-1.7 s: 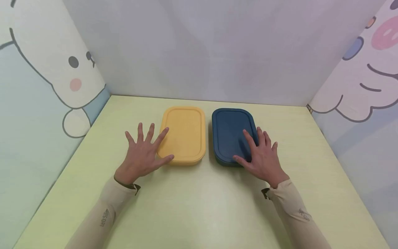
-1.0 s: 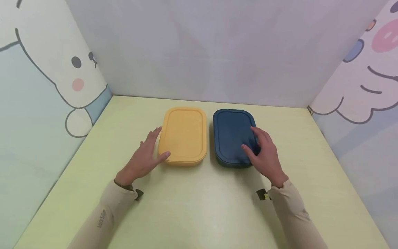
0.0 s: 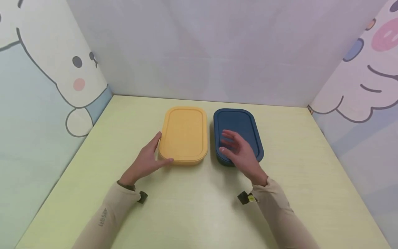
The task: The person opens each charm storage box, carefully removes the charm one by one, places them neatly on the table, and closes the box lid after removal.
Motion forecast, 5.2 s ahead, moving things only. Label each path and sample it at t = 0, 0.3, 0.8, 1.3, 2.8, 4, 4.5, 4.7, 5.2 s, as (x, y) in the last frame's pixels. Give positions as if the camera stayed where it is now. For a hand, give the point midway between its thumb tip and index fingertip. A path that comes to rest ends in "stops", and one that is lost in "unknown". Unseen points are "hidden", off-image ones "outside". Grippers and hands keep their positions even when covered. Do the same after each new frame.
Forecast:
yellow box lid: (184, 134) (184, 134) (184, 134) (184, 134) (176, 121) (171, 119) (162, 128) (148, 130) (128, 136)
left hand: (165, 146) (166, 148) (166, 149) (166, 149) (155, 135) (141, 124) (135, 120) (123, 121) (105, 128)
right hand: (222, 140) (206, 144) (195, 148) (195, 153) (198, 137) (200, 126) (199, 124) (206, 126) (216, 130)

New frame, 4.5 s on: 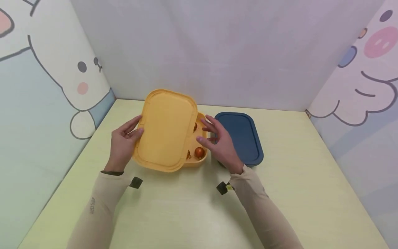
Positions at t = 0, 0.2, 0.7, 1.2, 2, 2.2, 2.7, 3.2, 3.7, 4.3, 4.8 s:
yellow box lid: (165, 130) (152, 132) (131, 138) (135, 138) stops
left hand: (139, 122) (127, 123) (108, 130) (112, 132) (146, 128) (166, 135) (207, 146) (226, 150) (229, 155) (228, 154) (228, 148)
right hand: (201, 126) (208, 128) (218, 132) (218, 135) (220, 146) (224, 147) (239, 145) (249, 143) (251, 148) (253, 148) (256, 144)

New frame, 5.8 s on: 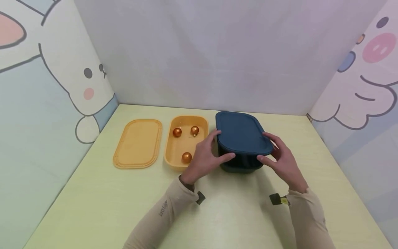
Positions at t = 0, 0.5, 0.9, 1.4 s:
dark blue box lid: (243, 133) (251, 119) (247, 133) (257, 142)
left hand: (229, 143) (226, 133) (226, 133) (211, 142)
right hand: (263, 145) (281, 137) (271, 143) (280, 144)

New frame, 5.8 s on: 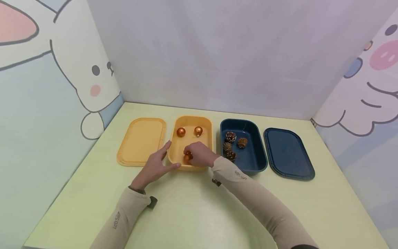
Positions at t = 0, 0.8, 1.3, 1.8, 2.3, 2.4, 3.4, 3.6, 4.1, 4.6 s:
copper ball ornament: (187, 158) (187, 151) (192, 151) (189, 159) (186, 177) (185, 179) (177, 182) stops
right hand: (185, 159) (185, 153) (186, 154) (185, 162) (182, 180) (181, 183) (175, 183) (174, 183) (177, 180) (187, 164)

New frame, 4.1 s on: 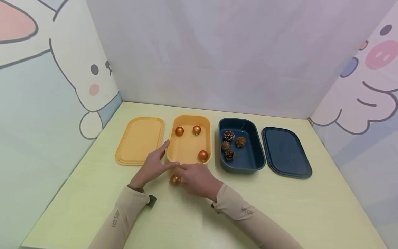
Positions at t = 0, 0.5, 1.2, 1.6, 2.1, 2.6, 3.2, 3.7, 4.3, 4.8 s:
copper ball ornament: (203, 156) (202, 156) (202, 156) (201, 157) (199, 151) (196, 151) (195, 159) (193, 168) (188, 180) (187, 180)
right hand: (175, 179) (186, 163) (198, 155) (200, 157) (198, 154) (192, 155) (191, 163) (187, 173) (185, 185) (184, 185)

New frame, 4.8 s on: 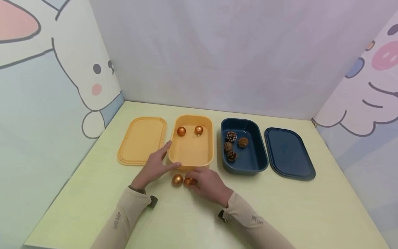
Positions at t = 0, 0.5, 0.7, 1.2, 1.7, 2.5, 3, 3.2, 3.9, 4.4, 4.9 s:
copper ball ornament: (181, 131) (181, 131) (181, 131) (181, 131) (181, 131) (181, 131) (181, 131) (180, 132) (179, 130) (181, 129) (188, 135)
right hand: (186, 185) (186, 180) (185, 179) (190, 177) (194, 149) (185, 122) (182, 129) (180, 130) (176, 131) (180, 131) (183, 136)

